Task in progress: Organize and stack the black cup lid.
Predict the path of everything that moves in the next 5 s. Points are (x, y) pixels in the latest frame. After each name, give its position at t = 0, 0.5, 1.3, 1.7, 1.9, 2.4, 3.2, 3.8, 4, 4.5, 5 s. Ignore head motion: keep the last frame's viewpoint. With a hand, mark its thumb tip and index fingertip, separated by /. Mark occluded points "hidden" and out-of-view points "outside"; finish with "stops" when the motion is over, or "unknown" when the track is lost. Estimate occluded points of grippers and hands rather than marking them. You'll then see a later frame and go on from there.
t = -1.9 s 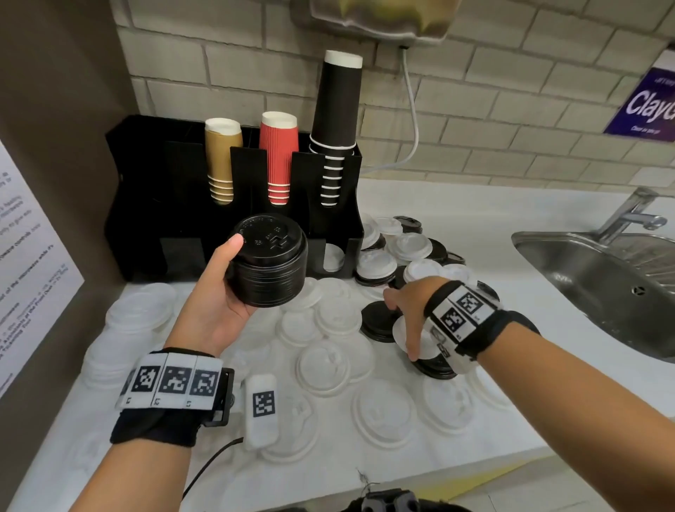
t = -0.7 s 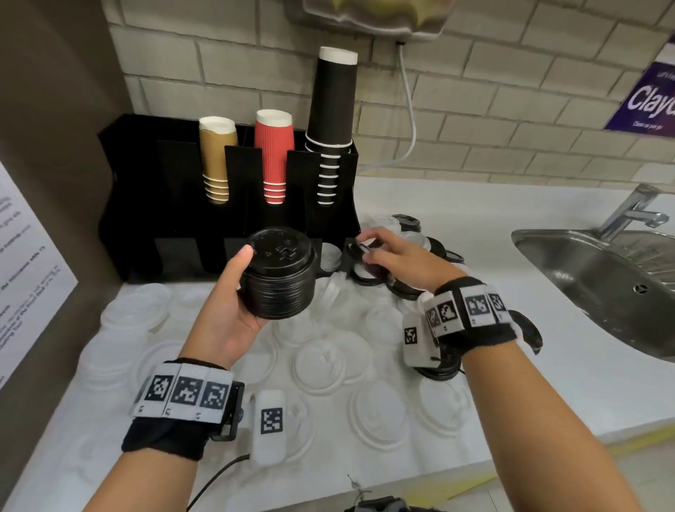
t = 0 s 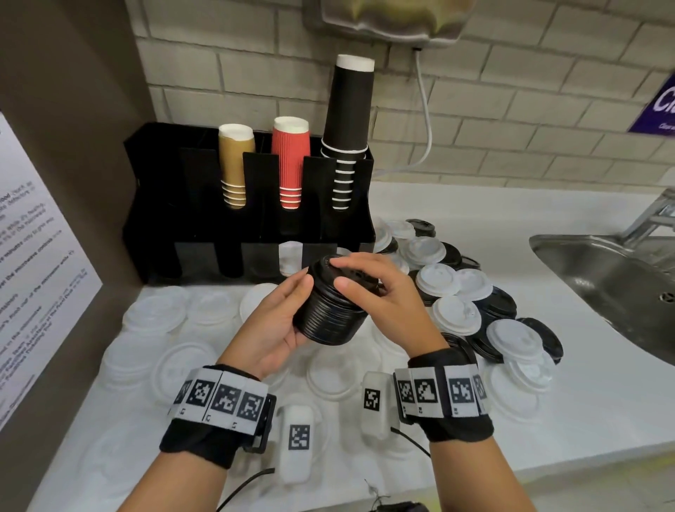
stack of black cup lids: (331, 305) (333, 298) (348, 302) (351, 278) (358, 283) (374, 296) (366, 299) (323, 261) (311, 259) (308, 270) (301, 269)
black cup lid: (342, 273) (344, 271) (353, 275) (353, 250) (361, 255) (379, 270) hidden hidden hidden hidden hidden
black cup lid: (458, 347) (458, 347) (451, 358) (448, 363) (444, 362) (430, 270) (384, 271) (337, 232) (327, 232) (321, 241) (311, 241)
left hand: (307, 276)/(324, 266) (305, 270)/(327, 265) (343, 287)/(345, 255) (342, 272)/(344, 246) (350, 277)/(349, 247) (371, 295)/(370, 259) (363, 286)/(362, 256) (305, 252)/(310, 226) (294, 251)/(300, 224) (292, 262)/(295, 233) (283, 264)/(285, 233)
right hand: (338, 283)/(333, 262) (334, 284)/(333, 258) (353, 278)/(340, 253) (430, 354)/(450, 329) (432, 374)/(446, 331) (421, 247)/(406, 246) (364, 272)/(364, 245) (487, 279)/(478, 276) (442, 301)/(455, 274) (402, 300)/(402, 249) (398, 260)/(401, 239)

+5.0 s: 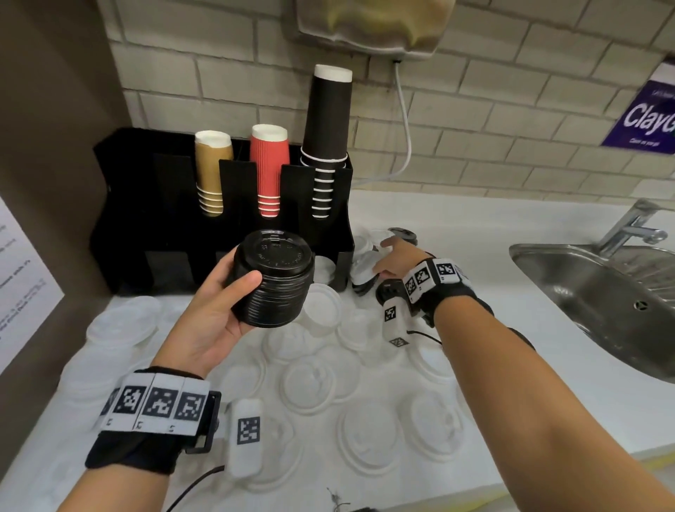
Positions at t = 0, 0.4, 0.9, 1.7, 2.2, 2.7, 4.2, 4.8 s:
stack of black cup lids: (272, 280) (297, 285) (315, 292) (320, 301) (305, 284) (304, 284) (325, 312) (317, 284)
black cup lid: (275, 252) (302, 258) hidden hidden hidden hidden hidden hidden
black cup lid: (365, 283) (380, 240) (333, 254) (330, 268) (308, 255) (308, 255) hidden hidden
black cup lid: (389, 290) (389, 290) (389, 290) (389, 290) (389, 290) (396, 297) (334, 287) (331, 258)
left hand: (253, 275)/(257, 243) (285, 279)/(287, 249) (305, 288)/(304, 253) (302, 287)/(310, 262) (282, 271)/(289, 249) (283, 272)/(290, 247) (306, 289)/(314, 267) (298, 266)/(308, 252)
right hand: (377, 269)/(381, 248) (407, 234)/(392, 217) (335, 231)/(318, 238) (324, 291)/(310, 250) (385, 258)/(391, 252) (384, 301)/(391, 277) (326, 306)/(323, 265) (441, 312)/(435, 299)

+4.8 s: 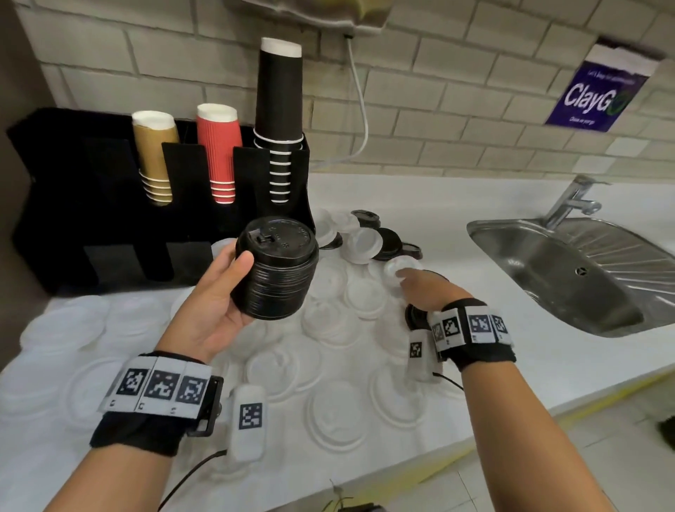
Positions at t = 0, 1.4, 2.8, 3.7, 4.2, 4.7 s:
stack of black cup lids: (274, 269) (299, 279) (298, 265) (314, 278) (325, 288) (325, 276)
black cup lid: (278, 240) (305, 251) hidden hidden hidden hidden
black cup lid: hidden (396, 273) (307, 233) (324, 250) hidden hidden
black cup lid: (417, 317) (417, 317) (417, 317) (381, 233) (346, 258) (345, 250)
left hand: (253, 251)/(264, 237) (274, 262)/(286, 245) (273, 258)/(285, 234) (288, 266)/(300, 247) (303, 271)/(312, 247) (299, 265)/(311, 245)
right hand: (403, 289)/(397, 277) (390, 251)/(399, 247) (418, 276)/(423, 251) (373, 242)/(367, 205) (338, 271)/(321, 230) (376, 238)/(372, 199)

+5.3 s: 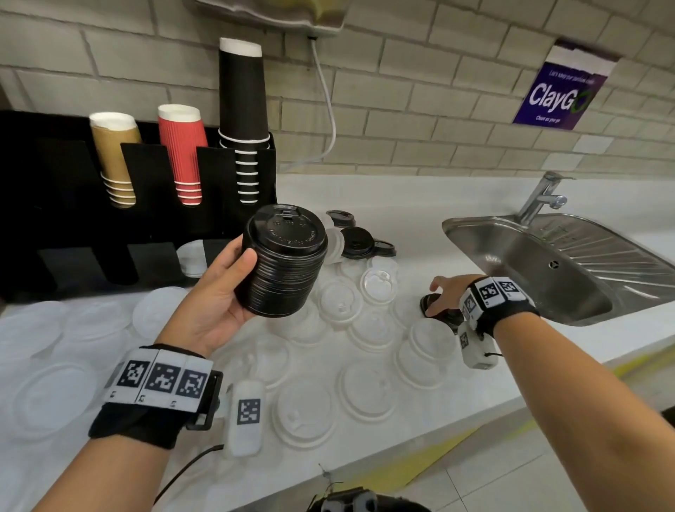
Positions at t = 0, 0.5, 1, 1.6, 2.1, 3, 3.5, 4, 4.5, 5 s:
stack of black cup lids: (281, 262) (294, 269) (275, 272) (232, 252) (214, 236) (252, 248) (260, 246) (258, 247) (245, 228) (247, 217)
black cup lid: (287, 229) (301, 238) hidden hidden hidden hidden hidden hidden hidden hidden
black cup lid: (440, 309) (377, 232) (285, 235) (240, 218) (221, 202) hidden hidden hidden hidden hidden
black cup lid: (356, 242) (356, 242) (356, 242) (356, 242) (353, 240) (261, 199) (267, 208) (259, 209) (243, 191) (248, 180)
left hand: (256, 253)/(269, 231) (266, 259)/(277, 239) (257, 259)/(263, 240) (198, 241)/(213, 223) (177, 230)/(192, 209) (229, 236)/(235, 218) (239, 236)/(244, 219) (228, 226)/(254, 227) (210, 213)/(247, 214) (216, 199)/(247, 201)
right hand: (424, 313)/(433, 290) (370, 233)/(366, 211) (292, 250)/(254, 211) (257, 181)/(243, 152) (349, 253)/(342, 224) (279, 216)/(245, 176) (285, 232)/(239, 187) (267, 223)/(237, 192) (303, 139)/(280, 139) (358, 243)/(368, 231)

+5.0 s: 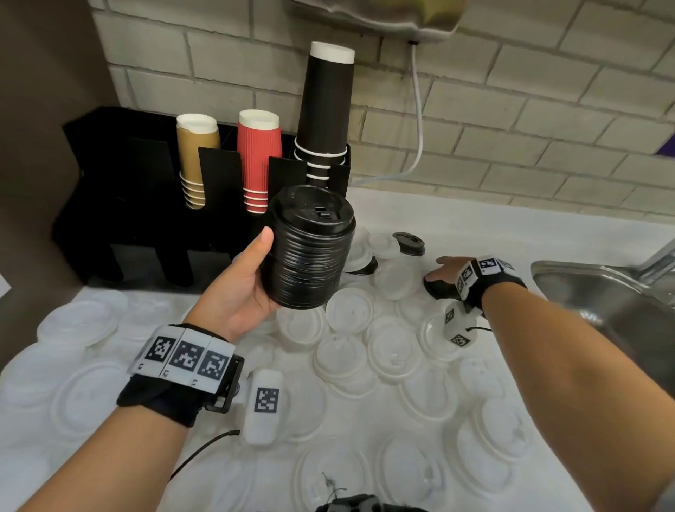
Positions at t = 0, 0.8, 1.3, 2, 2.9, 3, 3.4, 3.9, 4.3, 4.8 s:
stack of black cup lids: (306, 249) (319, 261) (322, 261) (282, 244) (278, 247) (274, 244) (281, 246) (302, 263) (306, 268) (302, 240)
black cup lid: (313, 210) (328, 224) hidden hidden hidden hidden hidden hidden hidden hidden
black cup lid: (440, 285) (379, 197) (334, 215) (287, 202) (285, 208) (281, 206) (287, 207) hidden hidden hidden
black cup lid: (365, 267) (365, 267) (365, 267) (365, 267) (356, 272) (351, 267) (369, 219) (332, 209) (316, 226) (309, 199)
left hand: (274, 228)/(309, 229) (284, 242)/(314, 243) (291, 245)/(319, 244) (242, 230)/(274, 227) (241, 232)/(268, 231) (238, 231)/(264, 231) (242, 231)/(269, 231) (271, 249)/(295, 244) (280, 254)/(301, 247) (267, 227)/(291, 225)
right hand: (425, 278)/(439, 265) (386, 185)/(361, 166) (344, 233)/(307, 185) (365, 245)/(368, 236) (341, 268)/(342, 253) (343, 271)/(345, 255) (363, 203)/(371, 205) (351, 216)/(329, 181) (330, 243)/(303, 205) (392, 170)/(385, 175)

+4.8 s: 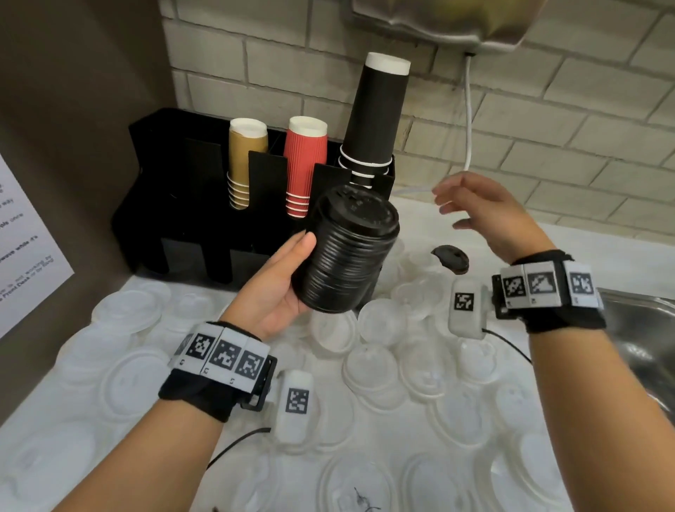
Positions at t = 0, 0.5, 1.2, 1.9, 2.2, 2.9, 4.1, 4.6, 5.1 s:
stack of black cup lids: (346, 250) (336, 227) (336, 229) (329, 289) (323, 294) (288, 293) (177, 274) (65, 188) (49, 189)
black cup lid: (361, 211) (351, 188) (355, 190) hidden hidden hidden hidden hidden hidden
black cup lid: (451, 258) (446, 258) (463, 286) (364, 239) (345, 248) (302, 249) (187, 209) (28, 108) (12, 110)
left hand: (316, 236)/(335, 233) (307, 211)/(322, 214) (307, 218)/(325, 220) (300, 277)/(322, 264) (293, 283)/(313, 270) (252, 280)/(278, 259) (121, 253)/(185, 251) outside/(80, 174) outside/(68, 179)
right hand: (443, 185)/(435, 190) (451, 262)/(441, 249) (470, 289)/(462, 271) (368, 248)/(348, 206) (344, 264)/(314, 219) (305, 267)/(259, 224) (112, 209)/(111, 165) (89, 509)/(54, 430) (170, 492)/(100, 477)

